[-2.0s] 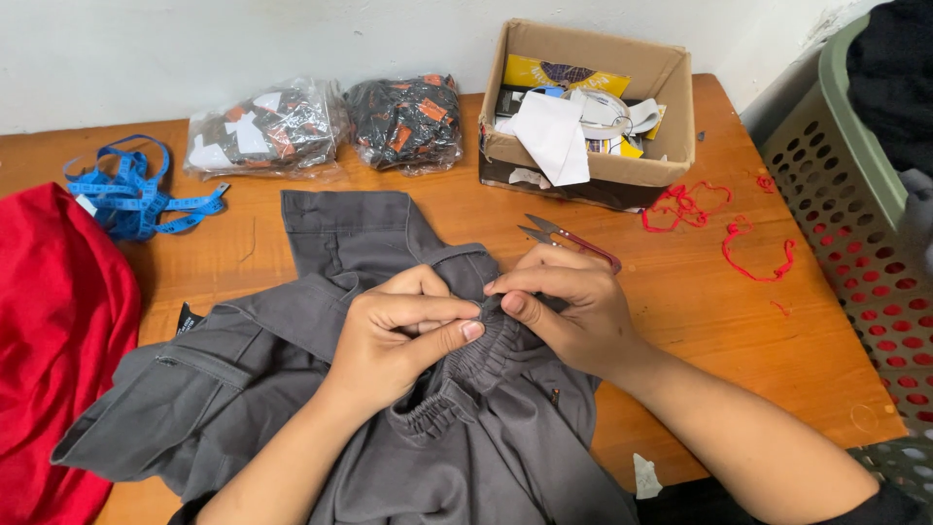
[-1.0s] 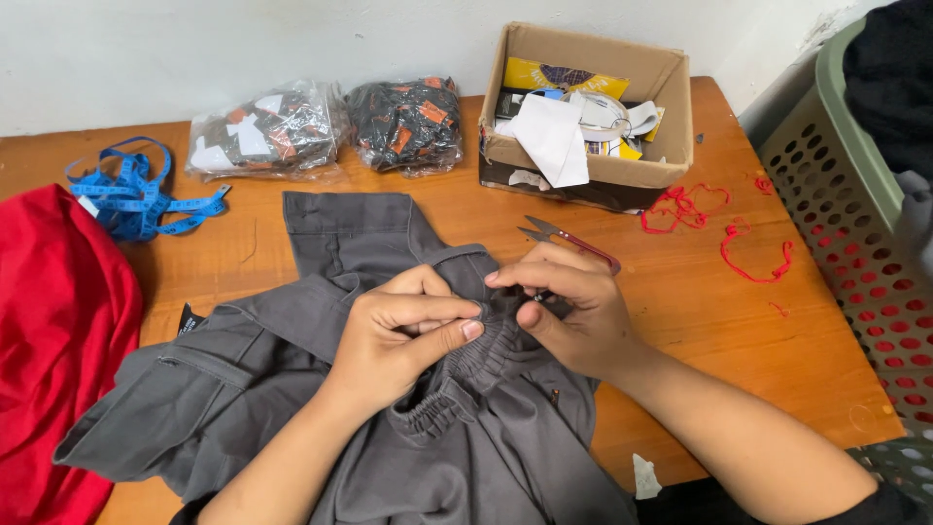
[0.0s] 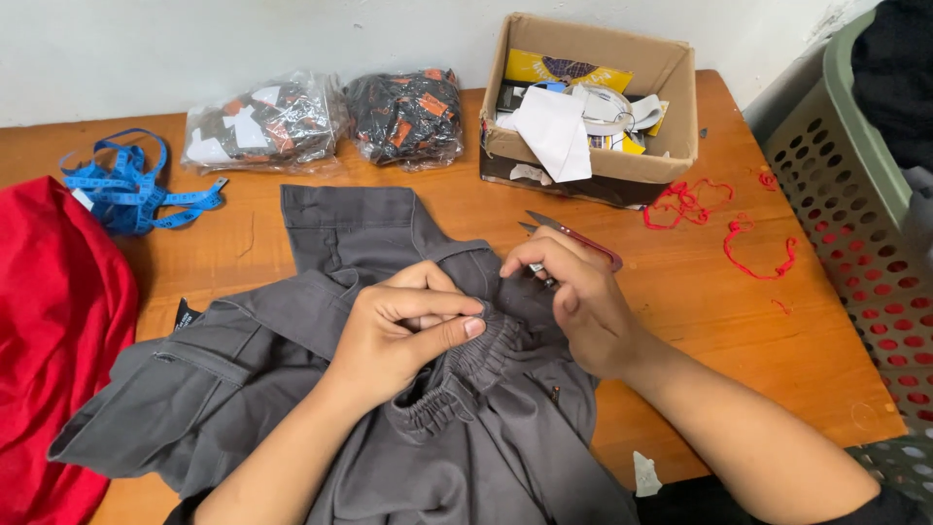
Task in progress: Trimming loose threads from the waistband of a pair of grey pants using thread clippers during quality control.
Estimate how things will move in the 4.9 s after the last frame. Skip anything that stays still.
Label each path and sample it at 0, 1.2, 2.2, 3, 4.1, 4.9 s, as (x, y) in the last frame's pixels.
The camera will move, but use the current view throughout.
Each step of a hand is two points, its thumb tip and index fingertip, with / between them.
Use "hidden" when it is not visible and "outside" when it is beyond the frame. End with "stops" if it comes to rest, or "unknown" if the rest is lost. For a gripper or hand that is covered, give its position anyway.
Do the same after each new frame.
black thread clippers: (542, 274) hidden (541, 310) (543, 320) (553, 329) (552, 306)
left hand: (480, 326)/(483, 303) (481, 325)/(481, 302) (449, 322)/(442, 329) (459, 308)/(432, 312) (445, 306)/(422, 286) (451, 310)/(428, 296)
right hand: (565, 295)/(503, 278) (507, 280)/(492, 288) (482, 333)/(492, 302) (489, 307)/(492, 284) (495, 306)/(497, 307) (501, 299)/(503, 284)

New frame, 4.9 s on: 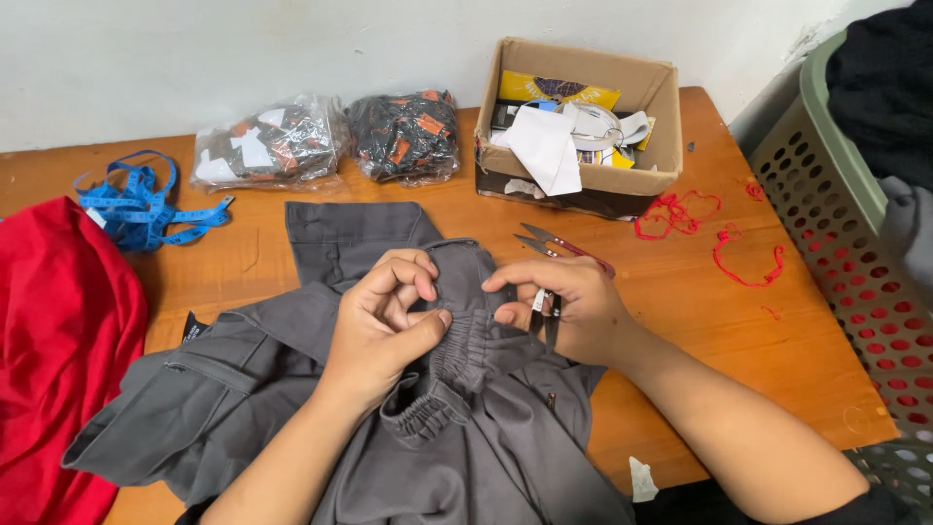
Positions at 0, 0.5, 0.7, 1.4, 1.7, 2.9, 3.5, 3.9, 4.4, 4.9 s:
grey pants: (430, 382) (432, 400) (434, 403) (438, 390) stops
black thread clippers: (545, 312) (558, 294) (564, 239) (536, 292) (527, 304) (510, 318) (508, 316) (507, 315) (520, 303) (585, 326)
left hand: (449, 317)/(426, 305) (489, 367)/(417, 257) (491, 370)/(427, 353) (487, 358)/(499, 364) (488, 346)/(447, 371) (476, 342)/(419, 387) (482, 345)/(426, 386) (485, 346)/(430, 383) (480, 345)/(428, 383) (485, 342)/(439, 373)
right hand: (496, 305)/(498, 291) (515, 275)/(515, 286) (574, 247)/(528, 230) (524, 305)/(494, 292) (540, 331)/(491, 304) (534, 312)/(510, 313) (530, 303)/(514, 313) (528, 303)/(522, 311) (539, 292)/(517, 306) (519, 319)/(529, 325)

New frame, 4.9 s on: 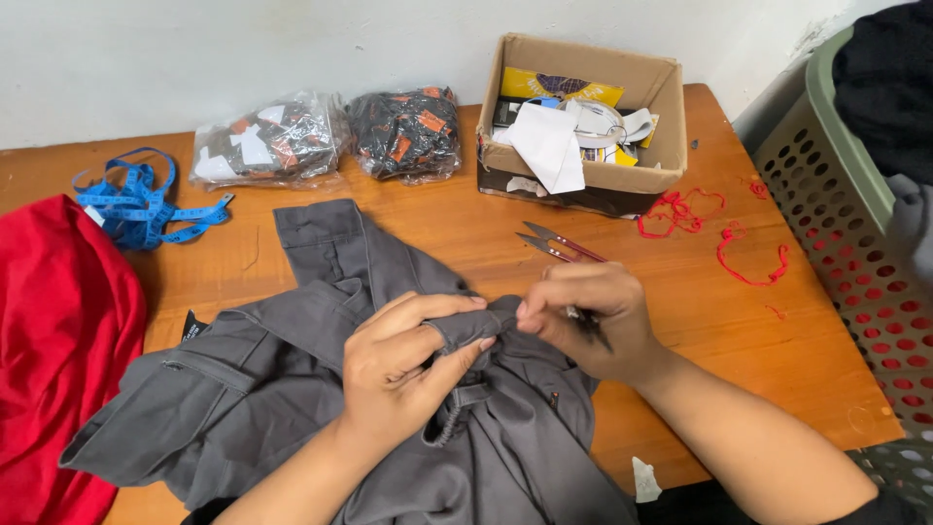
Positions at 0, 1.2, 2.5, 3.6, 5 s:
black thread clippers: (588, 325) (525, 298) (523, 302) (523, 302) (569, 262)
left hand: (486, 342)/(440, 373) (471, 316)/(469, 330) (474, 322)/(472, 336) (474, 321)/(472, 335) (468, 315)/(466, 329)
right hand: (521, 318)/(531, 324) (525, 310)/(503, 294) (521, 314)/(508, 293) (515, 314)/(506, 299) (617, 274)/(533, 259)

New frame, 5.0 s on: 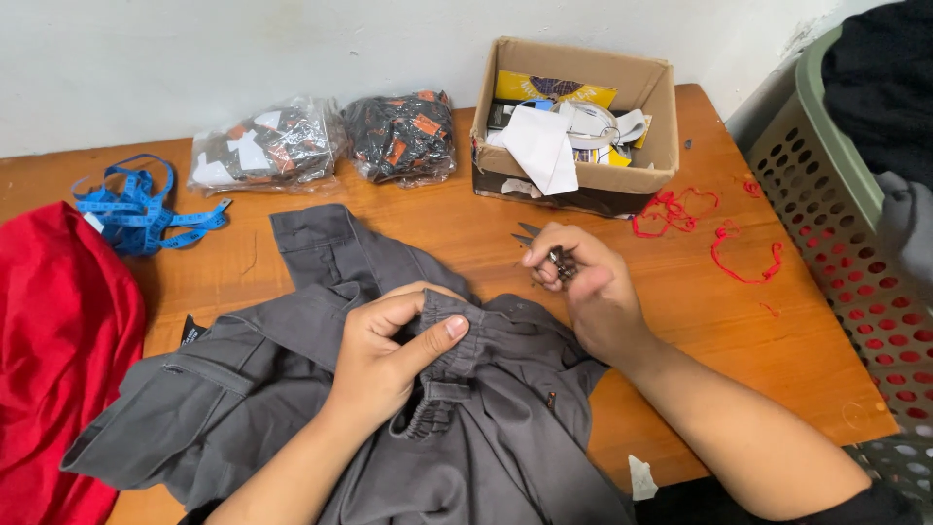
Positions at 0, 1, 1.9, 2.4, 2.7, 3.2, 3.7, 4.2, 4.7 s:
black thread clippers: (561, 264) (541, 320) (529, 308) (537, 283) (547, 309) (542, 330) (532, 321) (533, 292) (530, 309)
left hand: (462, 317)/(461, 331) (478, 346)/(483, 325) (484, 373)/(484, 375) (469, 340)/(483, 327) (479, 337)/(477, 354) (476, 337)/(469, 339) (481, 338)/(483, 313) (485, 347)/(478, 325) (478, 344)/(473, 329)
right hand: (607, 275)/(526, 261) (492, 301)/(510, 323) (497, 308)/(510, 336) (505, 313)/(510, 287) (505, 323)/(504, 305) (494, 319)/(503, 336) (488, 322)/(505, 346) (512, 299)/(511, 298) (503, 329)/(494, 300)

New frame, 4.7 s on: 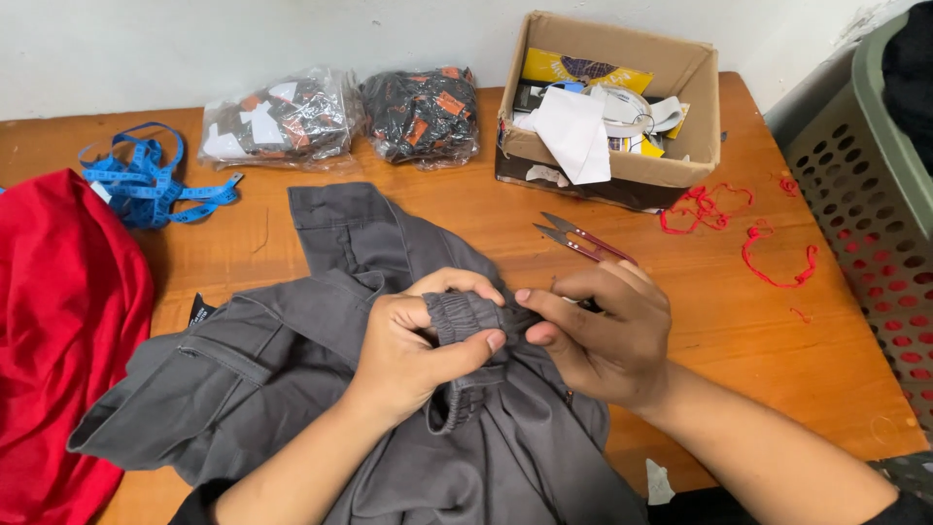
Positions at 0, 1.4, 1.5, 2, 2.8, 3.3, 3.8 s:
black thread clippers: (561, 308) (549, 308) (549, 307) (563, 302) (573, 311) (563, 282) (602, 243)
left hand: (502, 342)/(498, 325) (503, 341)/(495, 329) (503, 341)/(496, 326) (510, 341)/(509, 324) (511, 344)/(515, 330) (494, 332)/(490, 309) (458, 316)/(478, 283)
right hand: (532, 328)/(523, 296) (528, 313)/(521, 299) (529, 315)/(522, 301) (566, 326)/(528, 284) (526, 296)/(522, 309) (530, 271)/(528, 282) (578, 219)/(564, 239)

